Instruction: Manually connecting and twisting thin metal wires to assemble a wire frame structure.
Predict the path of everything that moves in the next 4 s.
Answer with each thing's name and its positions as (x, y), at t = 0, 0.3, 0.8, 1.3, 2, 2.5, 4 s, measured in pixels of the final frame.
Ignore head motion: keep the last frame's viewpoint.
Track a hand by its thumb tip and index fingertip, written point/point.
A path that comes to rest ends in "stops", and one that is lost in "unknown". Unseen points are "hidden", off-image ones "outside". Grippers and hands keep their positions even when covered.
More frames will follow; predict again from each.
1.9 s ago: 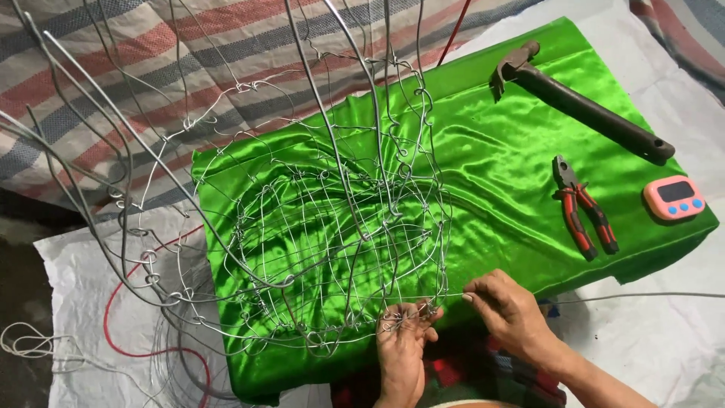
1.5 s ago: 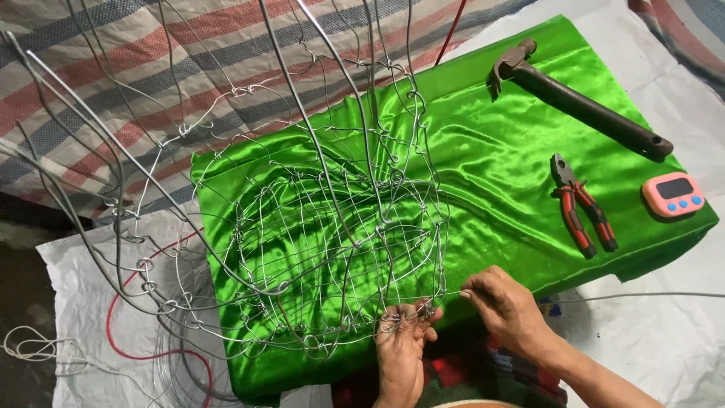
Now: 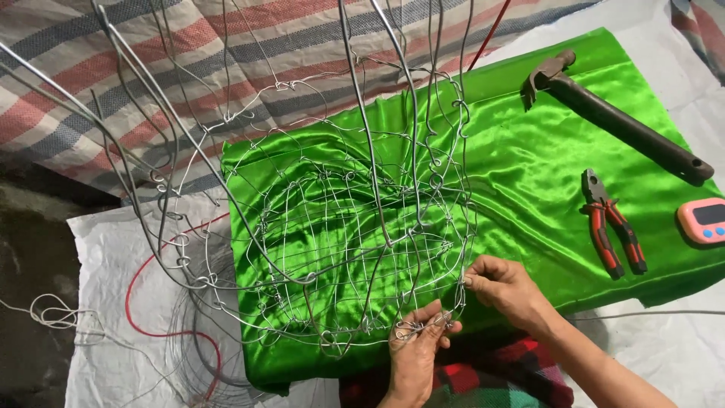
wire basket frame: (326, 215) (340, 211) (357, 217) (354, 217) (379, 211) (392, 208) (391, 205)
long thin wire strand: (589, 317) (592, 316) (580, 320) (579, 322) (603, 299) hidden hidden
left hand: (444, 320)/(440, 303) (445, 317)/(441, 302) (451, 319)/(447, 302) (446, 325)/(445, 322) (457, 362)/(442, 331) (438, 370)/(425, 339) (305, 323)/(291, 302)
right hand: (464, 278)/(471, 288) (479, 283)/(478, 286) (475, 277)/(473, 283) (481, 320)/(464, 306) (385, 290)/(376, 288) (346, 309)/(332, 317) (319, 320)/(318, 318)

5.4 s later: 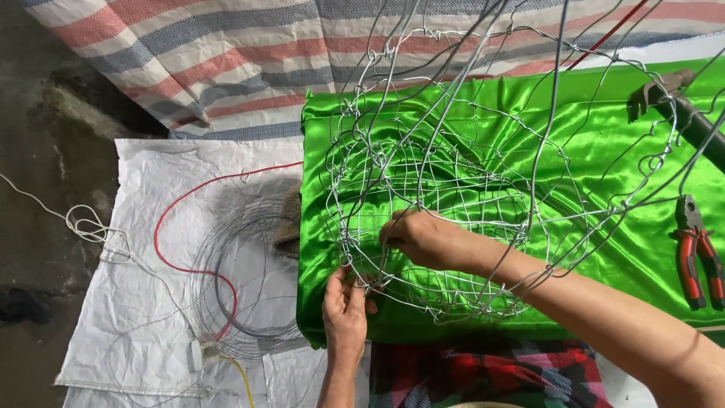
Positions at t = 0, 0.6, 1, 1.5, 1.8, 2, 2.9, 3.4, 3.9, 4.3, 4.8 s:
right hand: (385, 245)/(382, 253) (390, 257)/(383, 258) (406, 261)/(385, 263) (383, 282)/(373, 279) (382, 275)/(369, 271) (390, 274)/(370, 273) (413, 265)/(418, 269) (424, 247)/(432, 251) (423, 263)/(434, 266) (431, 271)/(439, 276) (393, 259)/(396, 266)

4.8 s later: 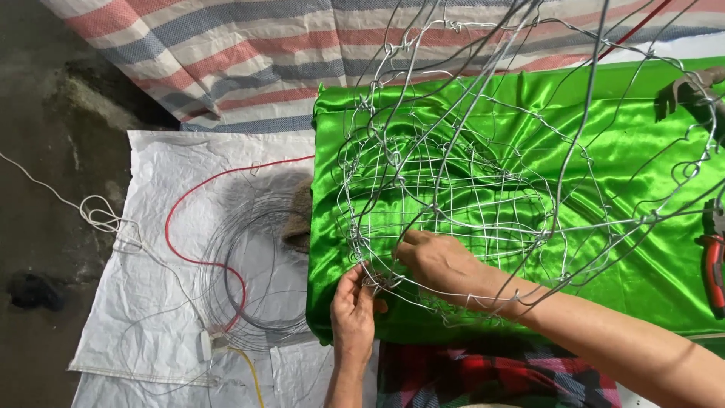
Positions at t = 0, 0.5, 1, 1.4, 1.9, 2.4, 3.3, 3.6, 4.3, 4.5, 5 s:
left hand: (370, 279)/(368, 263) (372, 280)/(370, 267) (375, 281)/(376, 272) (376, 280)/(376, 271) (377, 280)/(376, 271) (379, 281)/(377, 273) (380, 279)/(378, 273) (381, 280)/(378, 275) (381, 282)/(377, 280) (383, 281)/(377, 281) (352, 288)/(359, 277)
right hand: (404, 258)/(408, 265) (385, 274)/(381, 276) (384, 269)/(386, 271) (387, 268)/(388, 268) (384, 272)/(396, 275) (387, 276)/(387, 271) (388, 272)/(381, 268) (386, 276)/(384, 270) (390, 272)/(389, 271) (387, 273)/(394, 275) (382, 276)/(382, 275)

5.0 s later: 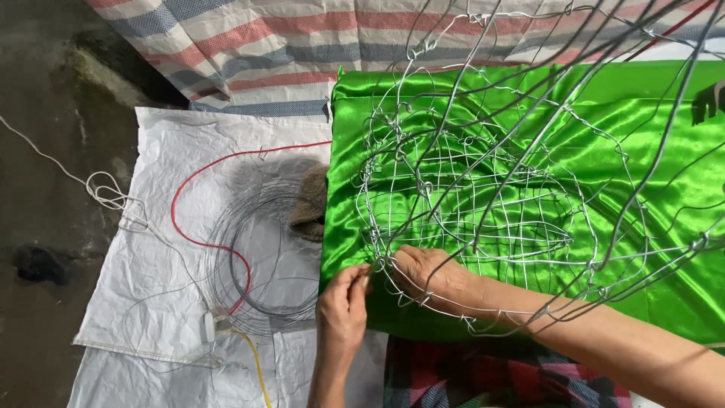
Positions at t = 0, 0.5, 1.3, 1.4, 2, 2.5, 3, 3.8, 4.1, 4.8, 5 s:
wire basket frame: (521, 181) (518, 188) (513, 183) (516, 181) (519, 191) (497, 192) (449, 201) (438, 171) (437, 165) (437, 169) (437, 175)
long thin wire strand: hidden (695, 349) outside outside (715, 350) outside outside outside outside (721, 349) (718, 347)
left hand: (362, 283)/(369, 273) (383, 277)/(385, 271) (390, 297)/(372, 265) (394, 293)/(374, 263) (402, 281)/(395, 279) (391, 302)/(366, 276) (444, 333)/(445, 317) (493, 294)/(509, 299) stops
right hand: (394, 273)/(395, 272) (441, 261)/(434, 259) (463, 270)/(457, 269) (466, 270)/(461, 269) (464, 270)/(451, 273) (543, 312)/(516, 285) (601, 315)/(593, 298) (582, 315)/(579, 311) (572, 317)/(566, 307) (579, 293)/(576, 296) (577, 280)/(574, 287)

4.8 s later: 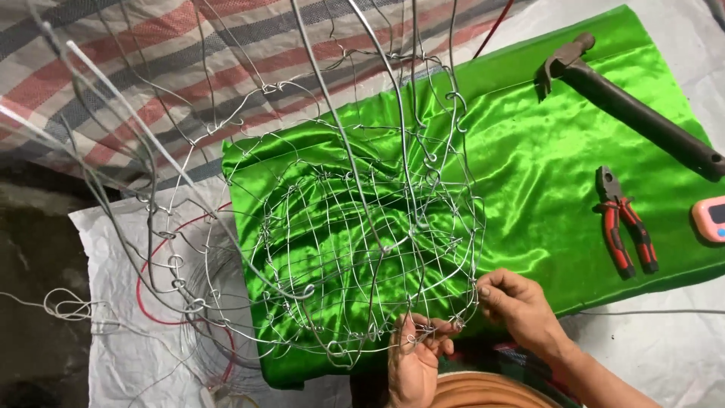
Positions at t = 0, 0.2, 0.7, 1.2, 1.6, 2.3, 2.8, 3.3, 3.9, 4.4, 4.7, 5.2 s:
wire basket frame: (331, 218) (333, 222) (341, 226) (347, 225) (350, 222) (336, 228) (345, 232) (359, 229) (363, 226) (381, 218) (385, 221) (393, 219)
long thin wire strand: (595, 313) (593, 311) (595, 310) (596, 310) (595, 308) (600, 309) (599, 308) (599, 313) (652, 310) (644, 289) (638, 288) (637, 297)
left hand: (405, 319)/(426, 322) (407, 320)/(423, 322) (412, 321)/(419, 302) (415, 322)/(422, 298) (418, 322)/(424, 296) (414, 325)/(419, 299) (423, 328)/(425, 302) (418, 323)/(427, 300) (431, 321)/(431, 306) (429, 332)/(431, 305) (426, 327)/(428, 300) (435, 325)/(432, 302)
right hand: (482, 291)/(481, 295) (478, 279)/(478, 287) (478, 283)/(480, 291) (471, 265)/(468, 269) (468, 265)/(468, 271) (476, 269)/(470, 278) (463, 267)/(459, 274) (489, 289)/(485, 269) (419, 328)/(421, 325) (421, 310)/(419, 300) (418, 312)/(418, 304) (421, 329)/(416, 316)

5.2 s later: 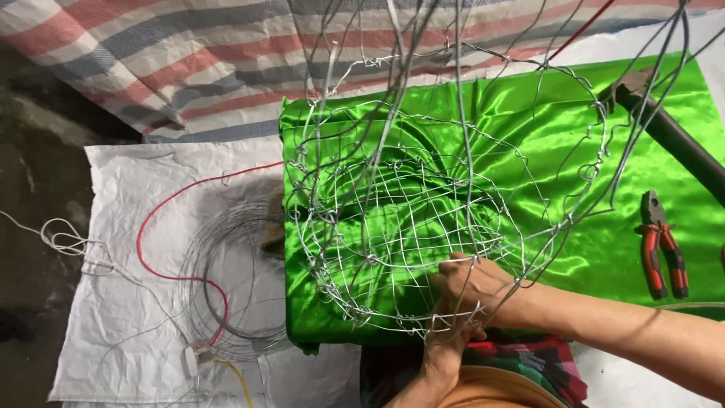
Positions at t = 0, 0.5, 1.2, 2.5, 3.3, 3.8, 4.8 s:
wire basket frame: (439, 202) (443, 205) (446, 203) (459, 201) (449, 204) (451, 198) (436, 200)
long thin wire strand: (680, 306) (670, 310) (671, 314) (632, 312) (650, 311) (646, 307) (670, 308)
left hand: (466, 309)/(462, 289) (470, 308)/(470, 299) (478, 311)/(474, 302) (351, 313)/(360, 309) (356, 332)/(351, 314) (397, 327)/(395, 310) (416, 323)/(412, 292)
right hand: (449, 312)/(447, 298) (447, 308)/(447, 299) (443, 312)/(450, 300) (466, 283)/(445, 283) (432, 293)/(426, 290) (417, 291)/(418, 287) (468, 290)/(455, 287)

